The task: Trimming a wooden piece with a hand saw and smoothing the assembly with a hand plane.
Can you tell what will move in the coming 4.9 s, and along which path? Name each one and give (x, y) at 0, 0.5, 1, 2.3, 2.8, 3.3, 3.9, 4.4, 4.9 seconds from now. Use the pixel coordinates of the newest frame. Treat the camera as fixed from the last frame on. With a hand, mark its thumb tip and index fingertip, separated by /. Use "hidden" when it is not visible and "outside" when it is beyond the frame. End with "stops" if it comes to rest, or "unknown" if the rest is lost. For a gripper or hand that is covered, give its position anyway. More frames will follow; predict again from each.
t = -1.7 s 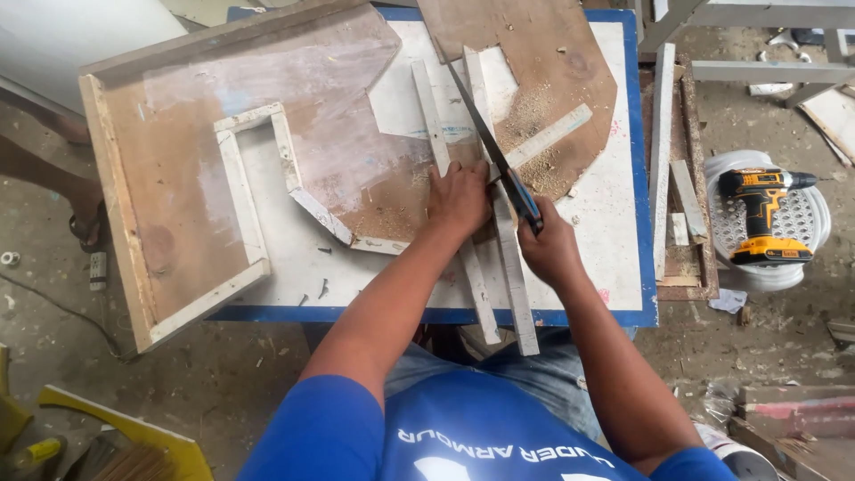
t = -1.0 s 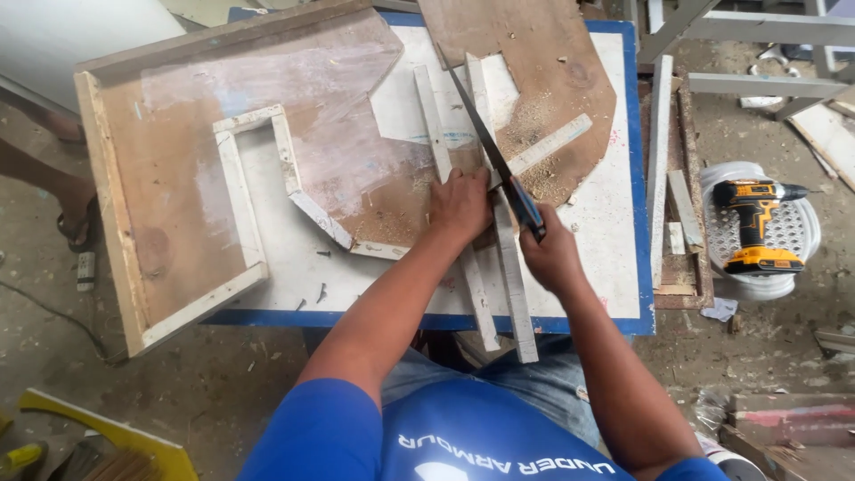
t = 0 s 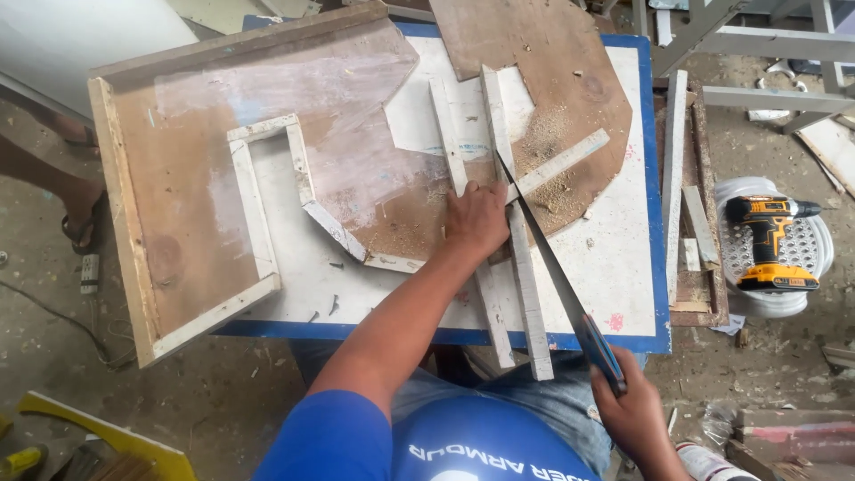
hand saw with blue handle: (566, 291) (525, 208) (516, 180) (550, 268) (555, 288) (655, 285) (620, 261) stops
short white wood piece: (508, 194) (508, 193) (508, 193) (508, 195) (504, 192) (493, 173) (450, 189) (465, 200) (494, 228)
left hand: (497, 213)/(499, 207) (496, 211)/(498, 205) (498, 217)/(497, 205) (489, 213)/(502, 182) (498, 206)/(495, 201) (498, 183)/(485, 164) (454, 201)/(445, 177) (468, 211)/(460, 187) (502, 240)/(498, 212)
right hand: (593, 374)/(598, 353) (545, 276)/(551, 262) (536, 246)/(541, 233) (577, 337)/(580, 320) (567, 347)/(569, 328) (625, 297)/(651, 275) (532, 216)/(545, 189) (504, 188)/(495, 183) (513, 205)/(506, 227)

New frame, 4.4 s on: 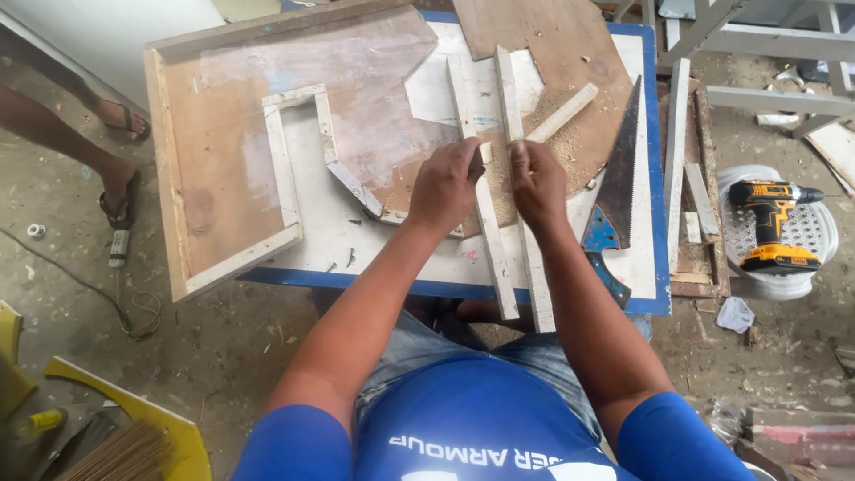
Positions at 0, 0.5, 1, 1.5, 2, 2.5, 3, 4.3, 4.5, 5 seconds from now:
short white wood piece: (481, 156) (507, 180) (508, 180) (526, 167) (458, 153) (446, 158) (463, 159) (516, 191) (518, 197) (518, 199)
long white wood strip: (484, 198) (484, 198) (484, 198) (484, 198) (484, 198) (504, 167) (504, 170) (588, 170) stops
long white wood strip: (516, 136) (516, 136) (516, 136) (516, 136) (516, 136) (516, 136) (520, 172) (605, 180) stops
left hand: (483, 167)/(477, 144) (515, 190)/(512, 163) (515, 190)/(516, 158) (524, 182)/(529, 149) (468, 165)/(460, 139) (453, 159)/(438, 136) (469, 156)/(454, 133) (530, 171)/(514, 140) (475, 198)/(488, 173) (459, 246)/(472, 210)
right hand: (518, 142)/(510, 143) (526, 157)/(519, 180) (565, 156)/(550, 177) (533, 169)/(535, 166) (514, 185)/(514, 191) (501, 228)/(500, 197) (509, 236)/(545, 181) (507, 197)/(521, 179) (510, 199)/(528, 193) (502, 226)/(490, 209)

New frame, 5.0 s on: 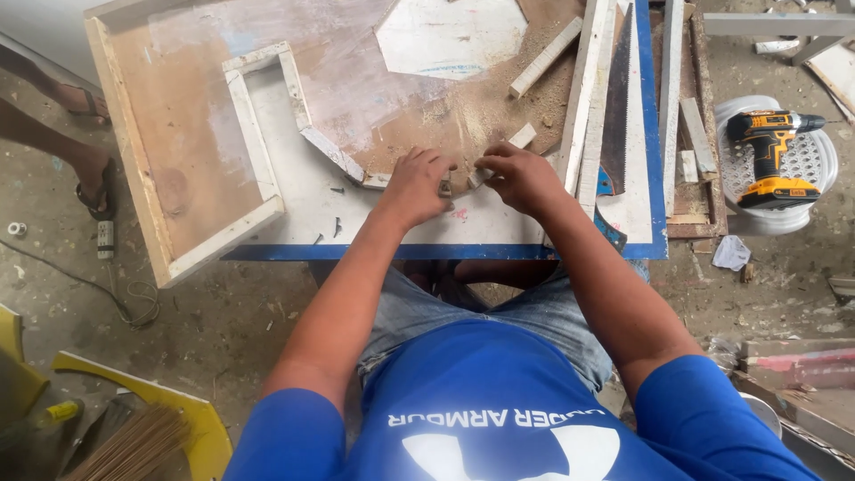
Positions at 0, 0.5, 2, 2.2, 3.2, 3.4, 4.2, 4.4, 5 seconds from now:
short white wood piece: (505, 151) (492, 167) stops
long white wood strip: (574, 114) (574, 114) (574, 114) (574, 114) (574, 114) (574, 114) (579, 108) (584, 106) (690, 98)
long white wood strip: (593, 123) (593, 123) (593, 123) (593, 123) (593, 123) (593, 123) (598, 112) (600, 103) (708, 91)
left hand: (447, 205)/(458, 167) (453, 201)/(446, 186) (452, 195)/(449, 181) stops
right hand: (490, 181)/(476, 164) (471, 190)/(463, 177) (526, 165)/(517, 150) (534, 160)/(517, 147) (522, 167)/(511, 142) (522, 166)/(509, 148) (569, 138)/(595, 117) (558, 148)/(594, 108) (678, 147)/(706, 104)

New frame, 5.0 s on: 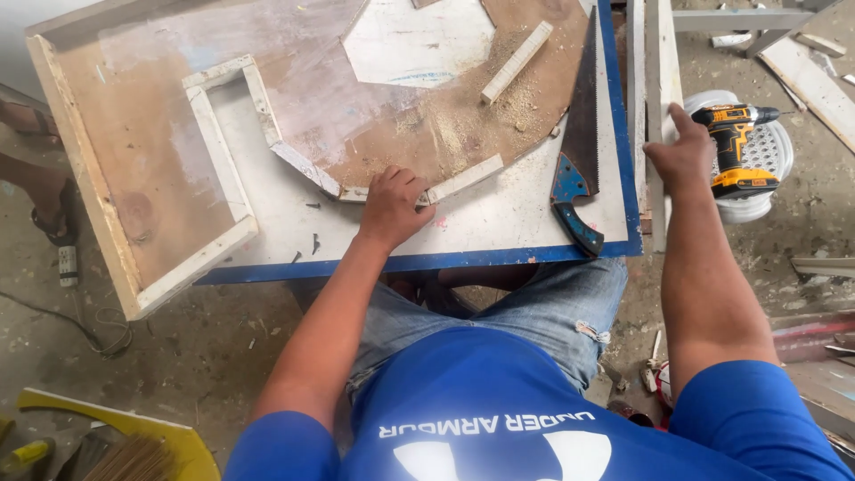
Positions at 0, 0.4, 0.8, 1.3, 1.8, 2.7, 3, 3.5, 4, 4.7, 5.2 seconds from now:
short white wood piece: (517, 61) (517, 61) (517, 61) (516, 61) (537, 92) (543, 109) (551, 104) (534, 115) (534, 112) (518, 102) (540, 113)
long white wood strip: (655, 114) (645, 134) stops
long white wood strip: (671, 107) (658, 143) stops
right hand: (646, 146)/(670, 103) (626, 117)/(637, 101) (517, 127)/(518, 121) (513, 62)/(537, 55) (519, 118)/(548, 91) (534, 120)/(551, 107) (518, 127)/(558, 120) (527, 117)/(557, 91) (513, 113)/(557, 97) (508, 101)/(549, 85) (526, 118)/(533, 99)

